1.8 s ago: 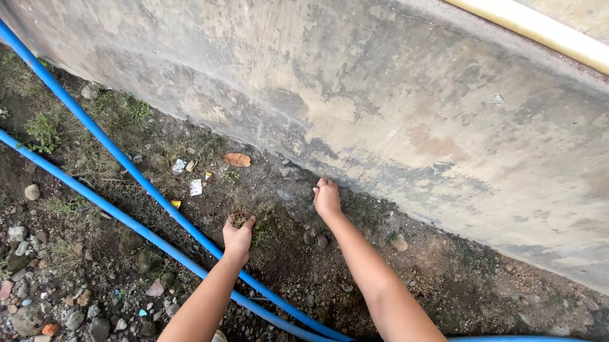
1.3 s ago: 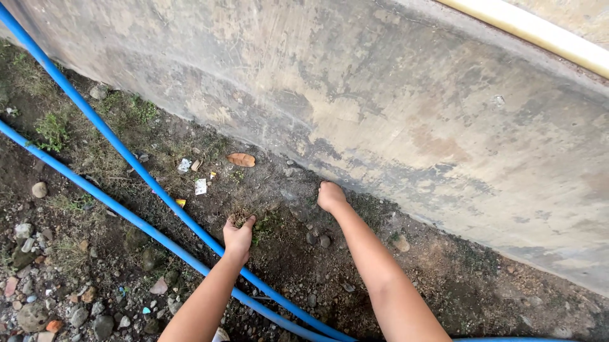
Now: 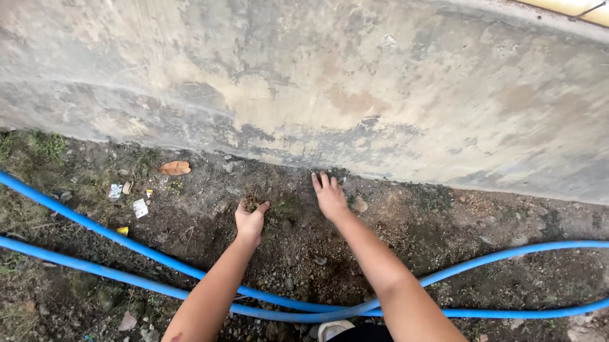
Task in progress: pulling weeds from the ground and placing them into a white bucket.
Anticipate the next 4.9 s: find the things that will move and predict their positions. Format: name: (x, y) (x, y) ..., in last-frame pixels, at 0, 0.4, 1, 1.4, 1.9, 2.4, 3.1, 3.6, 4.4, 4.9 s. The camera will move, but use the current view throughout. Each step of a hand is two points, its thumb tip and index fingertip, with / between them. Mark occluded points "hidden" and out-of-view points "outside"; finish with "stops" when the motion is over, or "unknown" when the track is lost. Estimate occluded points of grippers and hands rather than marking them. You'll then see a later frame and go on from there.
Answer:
clump of weeds with soil: (251, 201) (246, 206) (247, 203) (274, 199) (259, 202) (265, 197) (348, 166) (362, 188) (370, 191) (363, 185)
left hand: (267, 202)/(257, 196) (262, 206)/(256, 200) (263, 203)/(257, 197) (295, 201)/(285, 193) (280, 204)/(273, 198) (282, 199)/(274, 193) (365, 176)/(355, 167) (374, 191)/(364, 185) (386, 195)/(351, 194) (380, 189)/(341, 187)
right hand: (333, 196)/(314, 174) (319, 187)/(320, 182) (293, 235)/(296, 231) (305, 198)/(298, 184) (340, 176)/(339, 174) (373, 179)/(371, 176) (396, 176)/(392, 171) (414, 182)/(418, 175) (432, 179)/(432, 176) (411, 171)/(413, 181)

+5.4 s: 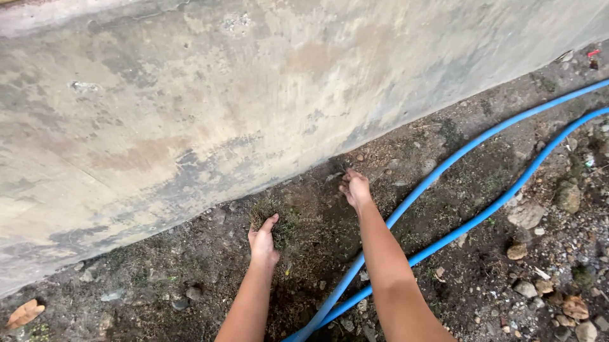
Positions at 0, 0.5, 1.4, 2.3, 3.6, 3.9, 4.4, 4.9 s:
clump of weeds with soil: (268, 219) (266, 223) (259, 219) (261, 219) (264, 227) (257, 224) (265, 221) (256, 226)
left hand: (277, 216)/(260, 216) (274, 225)/(253, 231) (271, 223)/(242, 232) (271, 219)/(250, 222) (272, 228)/(255, 226) (266, 228)/(244, 232) (275, 224)/(245, 235) (264, 230)/(255, 224)
right hand: (349, 170)/(345, 169) (347, 169)/(363, 168) (326, 193)/(327, 192) (325, 188)/(325, 190) (340, 189)/(349, 189) (354, 187)/(356, 187) (346, 205)/(344, 199) (335, 194)/(337, 185)

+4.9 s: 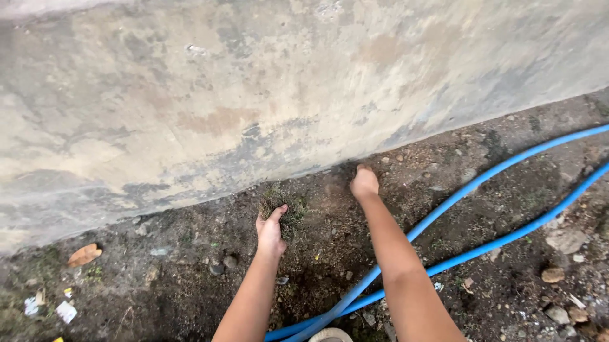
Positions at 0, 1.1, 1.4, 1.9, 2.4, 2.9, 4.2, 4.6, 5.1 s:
clump of weeds with soil: (277, 202) (195, 230) (141, 258) (174, 239) (80, 300) outside outside stops
left hand: (285, 207)/(275, 201) (206, 224)/(200, 216) (155, 256)/(147, 249) (194, 234)/(186, 229) (72, 289)/(73, 275) outside outside outside outside
right hand: (356, 178)/(358, 169) (243, 224)/(244, 204) (239, 231)/(244, 237) (213, 217)/(208, 215) (129, 234)/(111, 240) outside outside outside outside

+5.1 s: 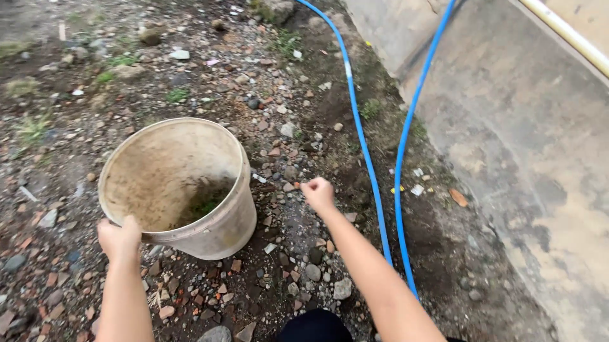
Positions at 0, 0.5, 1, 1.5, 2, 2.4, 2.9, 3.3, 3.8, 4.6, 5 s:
blue hose: (404, 261) (404, 261) (404, 261) (481, 266) outside (550, 274) (508, 238) stops
left hand: (128, 216)/(121, 219) (348, 197)/(341, 175) (373, 221)/(363, 204) (377, 232)/(370, 219) (374, 233)/(369, 219) (403, 225)/(401, 209) (448, 237)/(446, 226) (467, 265)/(467, 261) (468, 261)/(468, 257) (476, 283)/(476, 281) (471, 248)/(476, 255)
right hand: (300, 184)/(305, 187) (421, 205)/(424, 212) (399, 293)/(428, 274) (410, 297)/(421, 282) (568, 282)/(588, 269) (519, 291)/(528, 278) (503, 285)/(502, 284) (505, 286)/(503, 288) (485, 284)/(485, 281) (500, 309)/(500, 306) (490, 267)/(490, 266)

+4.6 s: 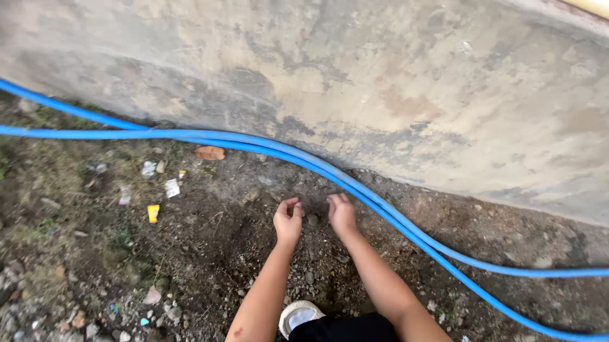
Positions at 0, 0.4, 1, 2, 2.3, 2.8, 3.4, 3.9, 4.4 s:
small bunch of weeds: hidden hidden (177, 253) (143, 230) (103, 241) (95, 250) (116, 250) (113, 221) (91, 257)
left hand: (299, 202)/(297, 198) (262, 194)/(272, 190) (159, 251)/(164, 244) (122, 222)/(122, 217) (83, 240)/(81, 236) (74, 244)/(82, 239) (96, 245)/(102, 240) (95, 224)/(106, 215) (67, 262)/(80, 257)
right hand: (329, 199)/(327, 195) (287, 199)/(286, 195) (224, 192)/(223, 178) (123, 197)/(128, 189) (183, 199)/(181, 195) (162, 186)/(140, 178) (157, 183)/(161, 182) (115, 237)/(115, 235) (155, 172)/(136, 161)

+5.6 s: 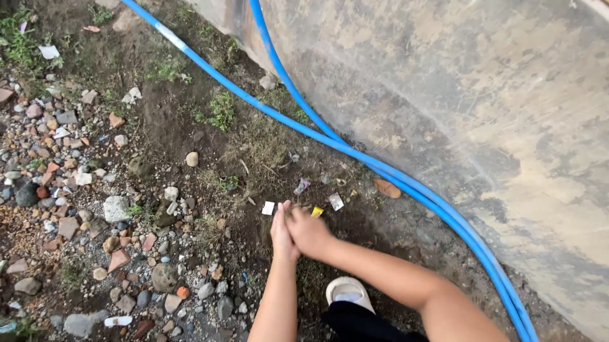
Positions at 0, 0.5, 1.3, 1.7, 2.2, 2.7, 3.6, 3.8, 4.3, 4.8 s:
small bunch of weeds: (296, 215) (272, 232) (269, 231) (275, 230) (269, 233) (270, 232) (268, 232) (267, 229) (266, 231) (260, 217)
small white wrapper: (268, 208) (266, 207) (262, 206) (265, 206) (262, 207) (258, 208) (259, 206) (259, 203) (260, 204) (260, 199)
left hand: (280, 207)/(289, 203) (257, 217)/(258, 217) (254, 214)/(257, 214) (260, 212)/(262, 214) (251, 215)/(254, 216) (254, 214)/(257, 216) (253, 213)/(254, 214) (253, 212)/(254, 212) (251, 212)/(253, 213) (270, 208)/(268, 208)
right hand: (287, 225)/(290, 219) (348, 187)/(340, 165) (357, 175)/(361, 172) (342, 198)/(338, 199) (333, 183)/(338, 175) (330, 179)/(333, 182) (335, 173)/(335, 170) (337, 181)/(336, 180) (329, 174)/(333, 178) (276, 233)/(280, 233)

